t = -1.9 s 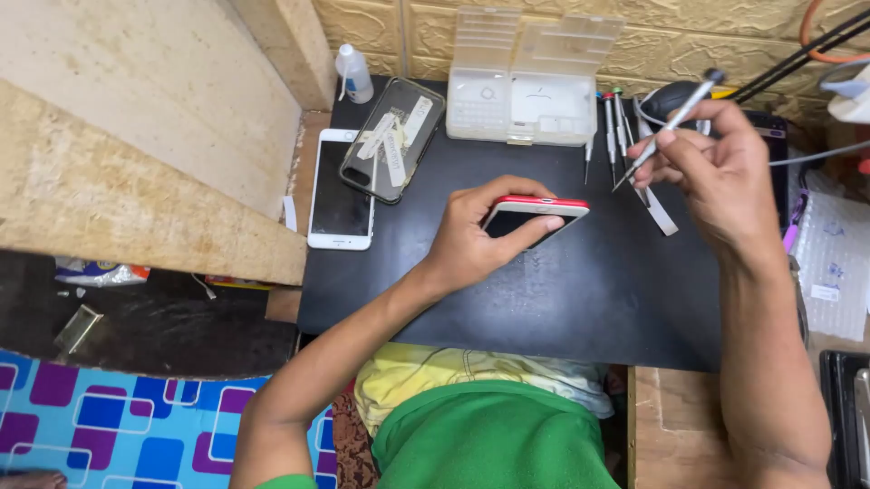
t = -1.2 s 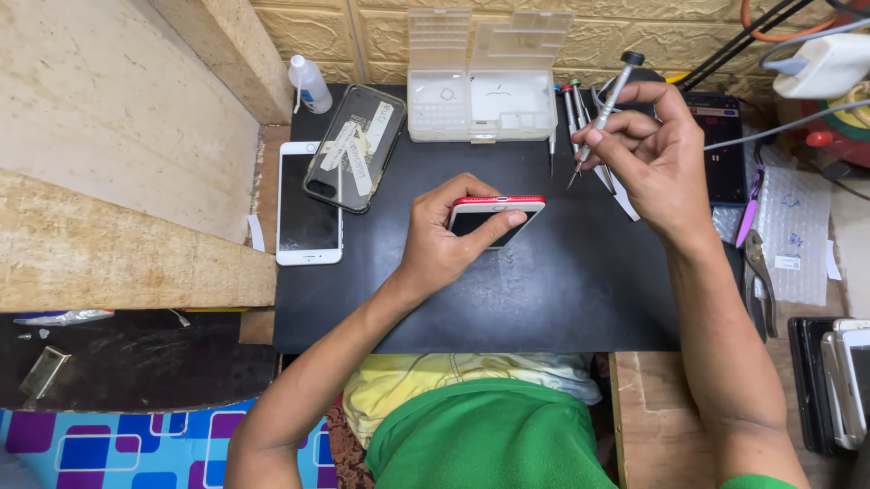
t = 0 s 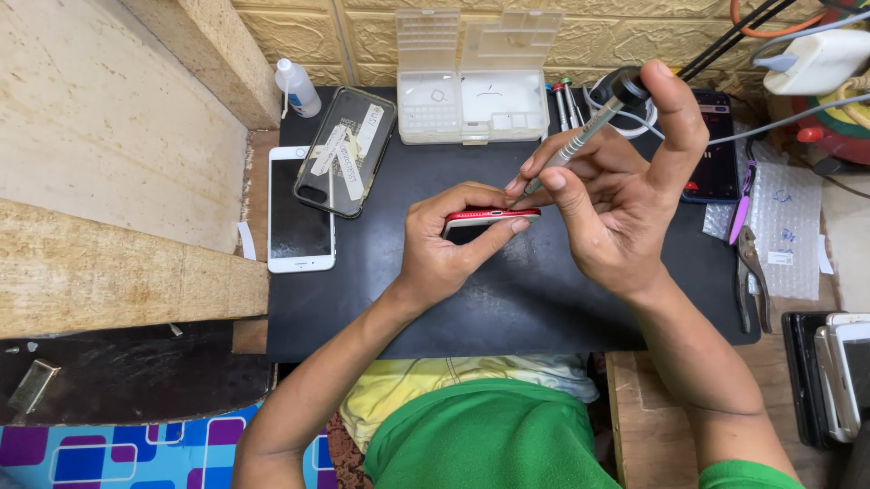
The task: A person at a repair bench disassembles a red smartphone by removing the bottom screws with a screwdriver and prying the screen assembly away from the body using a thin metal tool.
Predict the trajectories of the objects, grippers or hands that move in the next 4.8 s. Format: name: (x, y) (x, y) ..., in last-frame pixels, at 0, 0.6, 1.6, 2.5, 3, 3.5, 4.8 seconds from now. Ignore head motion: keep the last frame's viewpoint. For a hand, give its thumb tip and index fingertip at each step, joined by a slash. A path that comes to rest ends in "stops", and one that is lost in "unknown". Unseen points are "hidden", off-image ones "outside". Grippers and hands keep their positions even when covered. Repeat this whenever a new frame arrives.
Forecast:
silver screwdriver with black cap: (576, 143) (552, 158) (546, 144) (556, 144) (557, 141) (575, 132) (544, 143)
right hand: (547, 172)/(651, 79) (513, 204)/(607, 110) (537, 173)/(596, 88) (511, 178)/(609, 95) (528, 184)/(609, 92) (531, 166)/(656, 57) (508, 177)/(595, 78)

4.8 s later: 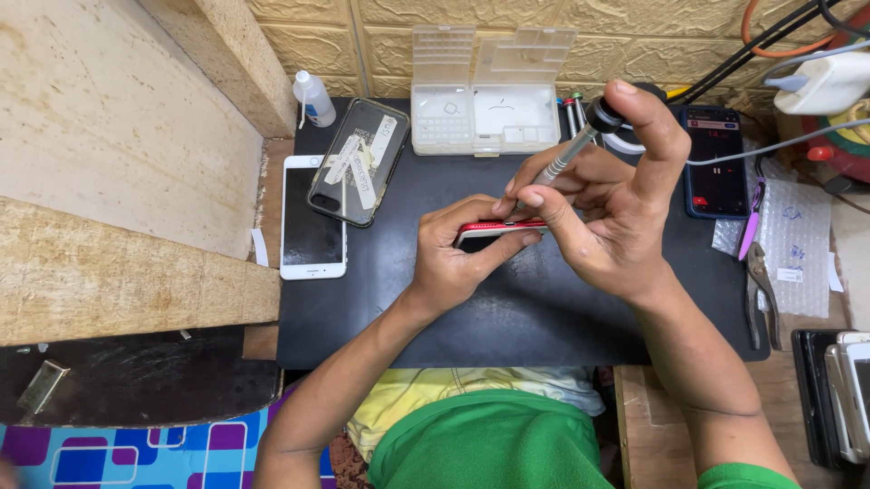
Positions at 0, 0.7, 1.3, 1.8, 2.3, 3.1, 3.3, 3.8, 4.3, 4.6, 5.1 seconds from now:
silver screwdriver with black cap: (563, 160) (539, 168) (552, 167) (553, 166) (552, 168) (552, 169) (551, 168) (553, 169) (554, 165) (576, 153) (515, 213)
right hand: (525, 191)/(615, 100) (541, 196)/(580, 112) (541, 194)/(598, 114) (513, 191)/(606, 112) (534, 202)/(605, 115) (534, 200)/(603, 112) (536, 202)/(605, 114) (512, 205)/(602, 120) (514, 206)/(606, 106) (537, 183)/(657, 74) (513, 230)/(509, 218)

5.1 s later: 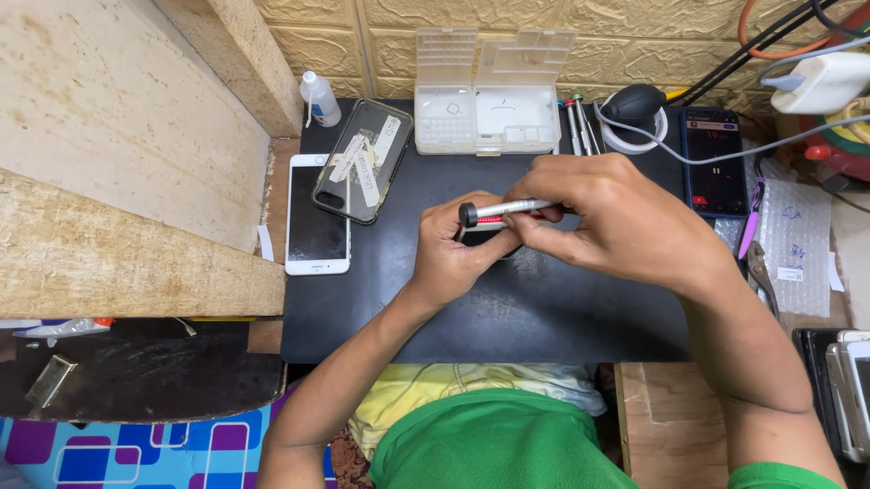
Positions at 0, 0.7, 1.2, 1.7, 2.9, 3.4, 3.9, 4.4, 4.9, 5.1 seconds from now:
silver screwdriver with black cap: (514, 208) (475, 219) (527, 185) (599, 144) (576, 159) (568, 160) stops
left hand: (526, 227)/(516, 218) (510, 223)/(501, 231) (534, 232)/(525, 211) stops
right hand: (512, 224)/(508, 213) (500, 233)/(520, 214) (522, 209)/(511, 197) (556, 166)/(709, 61) (540, 187)/(627, 104) (531, 204)/(619, 101) (536, 198)/(617, 106) (540, 198)/(616, 102) (520, 197)/(620, 106) (525, 200)/(621, 104)

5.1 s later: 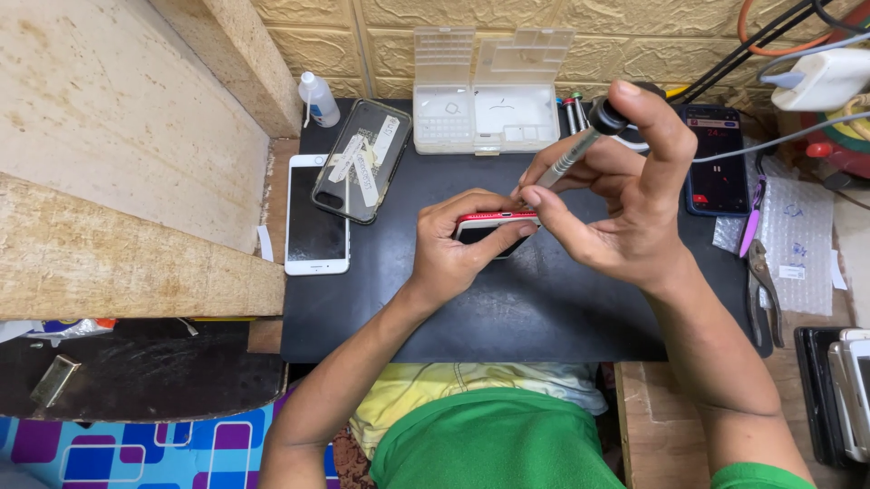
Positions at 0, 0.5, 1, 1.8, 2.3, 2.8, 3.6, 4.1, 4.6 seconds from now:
red smartphone: (495, 230) (502, 242) (506, 279) (506, 277) (499, 235) (496, 236) (496, 233) (496, 234) (481, 235)
silver screwdriver with black cap: (568, 158) (583, 111) (522, 148) (529, 156) (605, 152) (574, 168) (568, 166) (574, 163) (512, 216)
left hand: (533, 229)/(521, 211) (536, 248)/(527, 231) (543, 295)/(535, 274) (542, 292)/(534, 272) (532, 241)/(523, 223) (528, 241)/(516, 213) (530, 241)/(517, 213) (530, 241)/(516, 213) (522, 231)/(518, 222)
right hand: (526, 197)/(622, 99) (546, 144)/(637, 31) (505, 157)/(515, 143) (515, 162)/(525, 150) (552, 176)/(738, 80) (528, 199)/(638, 105) (542, 196)/(628, 101) (528, 194)/(634, 100) (510, 229)/(502, 220)

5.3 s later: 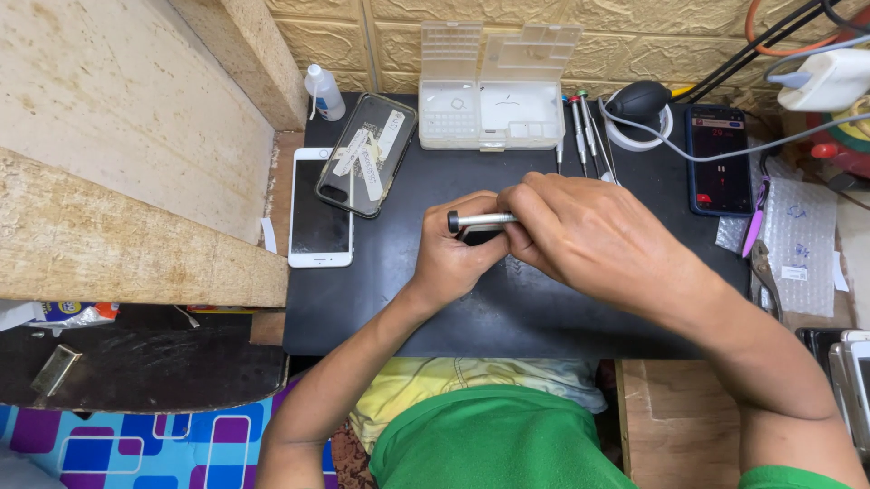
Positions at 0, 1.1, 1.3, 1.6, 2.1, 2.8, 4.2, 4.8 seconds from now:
red smartphone: (484, 232) (516, 270) (516, 271) (517, 270) (516, 267) (514, 259) (505, 218) (502, 217)
silver screwdriver with black cap: (492, 219) (532, 156) (520, 152) (522, 153) (565, 143) (598, 123) (608, 124) (608, 124)
thin flat metal pry tool: (632, 196) (632, 196) (632, 196) (632, 196) (632, 196) hidden (621, 245) (608, 208)
left hand: (517, 227)/(504, 232) (551, 291)/(544, 276) (557, 301)/(550, 284) (558, 301)/(551, 285) (557, 296)/(550, 279) (548, 267)/(539, 250) (534, 209)/(528, 196) (534, 206)/(525, 188)
right hand: (510, 226)/(523, 216) (522, 173)/(529, 163) (513, 167)/(520, 158) (521, 164)/(517, 155) (540, 164)/(546, 139) (568, 134)/(579, 124) (651, 258)/(606, 239) (590, 211)/(590, 204)

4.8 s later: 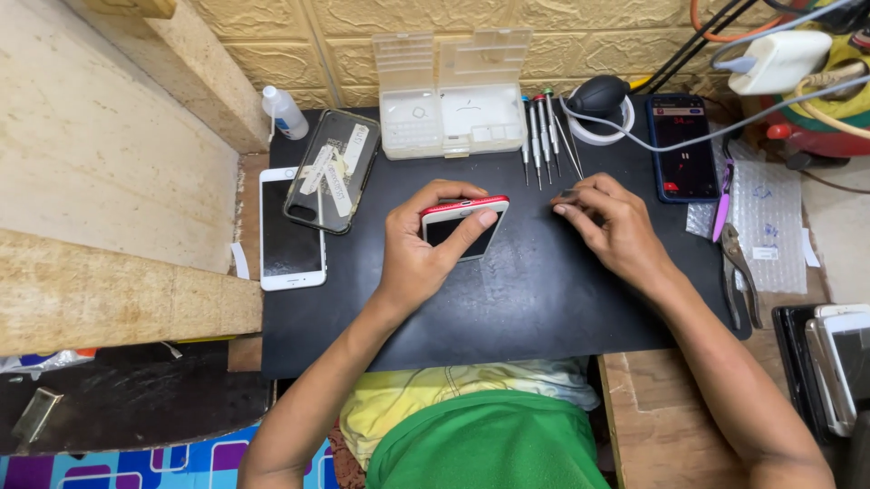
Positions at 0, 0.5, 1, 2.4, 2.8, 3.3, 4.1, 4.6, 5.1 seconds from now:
red smartphone: (462, 227) (462, 228) (459, 231) (475, 233) (474, 221) (475, 206) stops
thin flat metal pry tool: (574, 206) (562, 247) (531, 258) (516, 195) (520, 181) (517, 142) (543, 141) (548, 142) (546, 134)
left hand: (493, 214)/(483, 197) (487, 213)/(481, 199) (486, 218)/(481, 201) (505, 213)/(476, 202) (497, 200)/(476, 197) (496, 189)/(475, 178) (496, 191)/(479, 178) stops
right hand: (558, 210)/(557, 203) (521, 233)/(531, 228) (506, 233)/(508, 239) (491, 206)/(495, 192) (488, 193)/(492, 186) (485, 175)/(491, 168) (504, 179)/(503, 169) stops

